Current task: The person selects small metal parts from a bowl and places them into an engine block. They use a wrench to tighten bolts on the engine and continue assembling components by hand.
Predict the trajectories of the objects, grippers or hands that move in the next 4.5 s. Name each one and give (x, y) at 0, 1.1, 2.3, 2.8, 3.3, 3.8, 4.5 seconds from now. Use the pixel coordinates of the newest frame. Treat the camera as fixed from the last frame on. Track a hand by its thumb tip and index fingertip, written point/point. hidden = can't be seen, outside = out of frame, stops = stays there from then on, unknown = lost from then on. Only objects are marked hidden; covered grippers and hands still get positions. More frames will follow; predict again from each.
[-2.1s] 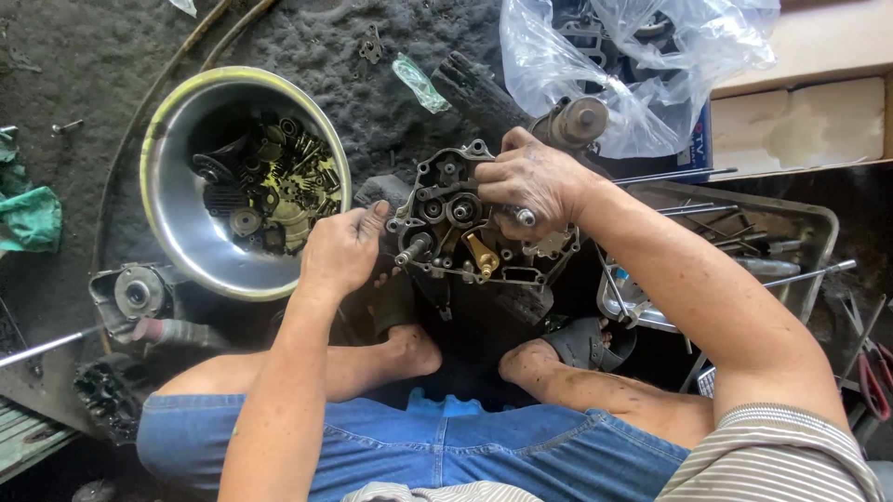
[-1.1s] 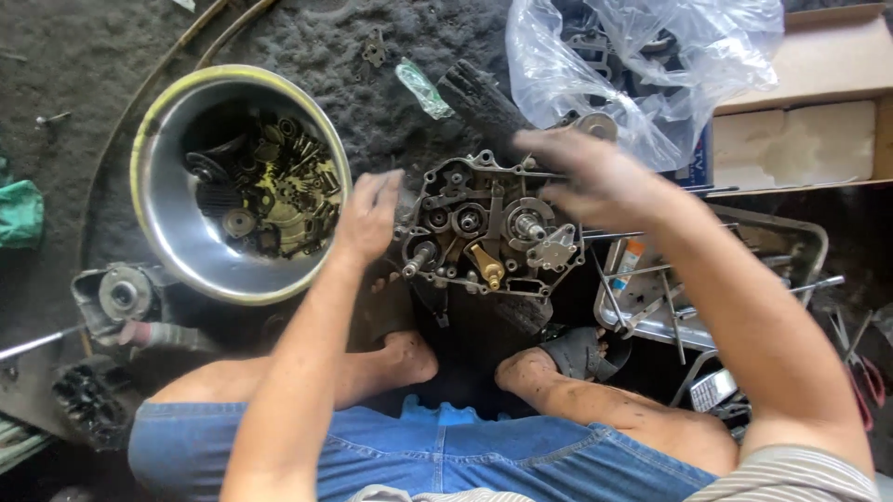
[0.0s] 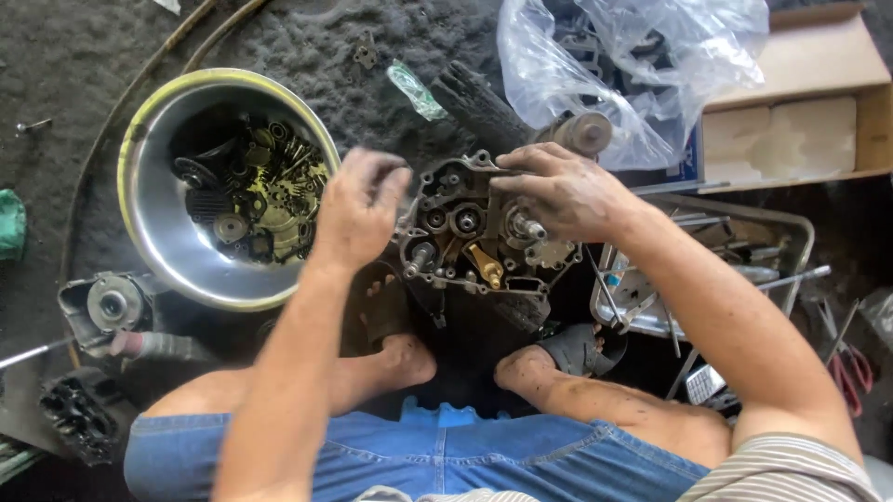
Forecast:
left hand: (420, 180)/(416, 169) (389, 158)/(391, 211) (465, 223)/(470, 217) (408, 223)/(402, 198) (430, 216)/(423, 192) (477, 220)/(447, 226) (481, 229)/(478, 230)
right hand: (526, 197)/(495, 182) (504, 239)/(498, 215) (505, 236)/(501, 215) (508, 238)/(498, 214) (505, 237)/(502, 215) (505, 239)/(500, 216) (509, 233)/(501, 210)

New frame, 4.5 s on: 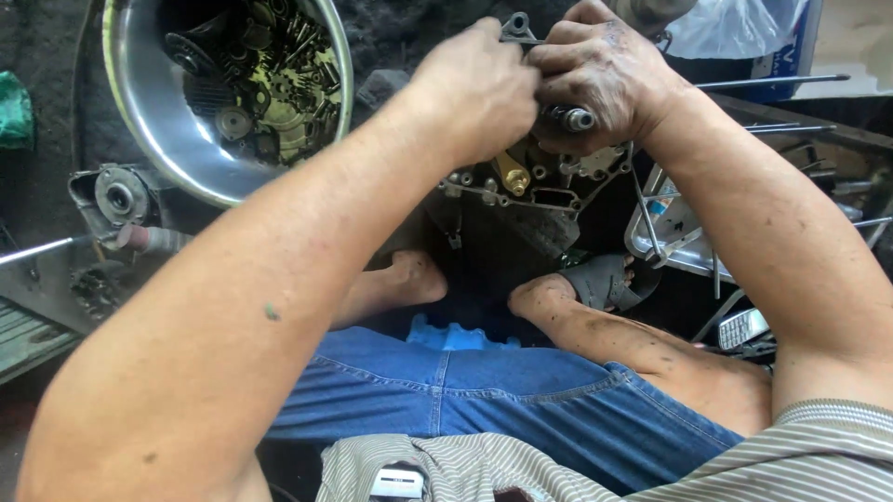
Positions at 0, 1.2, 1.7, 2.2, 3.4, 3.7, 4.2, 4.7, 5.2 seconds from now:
left hand: (508, 122)/(505, 125) (504, 127)/(500, 128) (492, 72)/(493, 74) unknown
right hand: (542, 132)/(536, 102) (531, 129)/(533, 106) (538, 126)/(526, 100) (539, 131)/(523, 98) (539, 142)/(522, 104) stops

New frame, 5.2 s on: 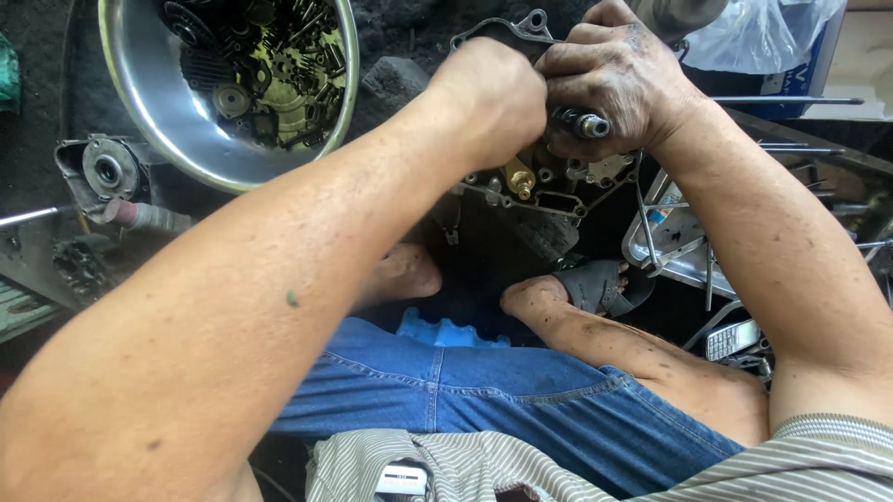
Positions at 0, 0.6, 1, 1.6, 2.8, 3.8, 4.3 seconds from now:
metal engine crankcase: (527, 128) (530, 122) (534, 125) (529, 133) (525, 113) (494, 103) (491, 102)
left hand: (510, 117)/(500, 125) (530, 74)/(491, 65) (523, 72)/(504, 70) (513, 94)/(498, 103) (431, 61)/(437, 48) outside/(475, 85) outside/(476, 88)
right hand: (550, 139)/(533, 97) (558, 135)/(527, 91) (558, 127)/(527, 91) (553, 139)/(529, 102) (571, 179)/(557, 85) (504, 109)/(533, 118) (478, 114)/(534, 108)

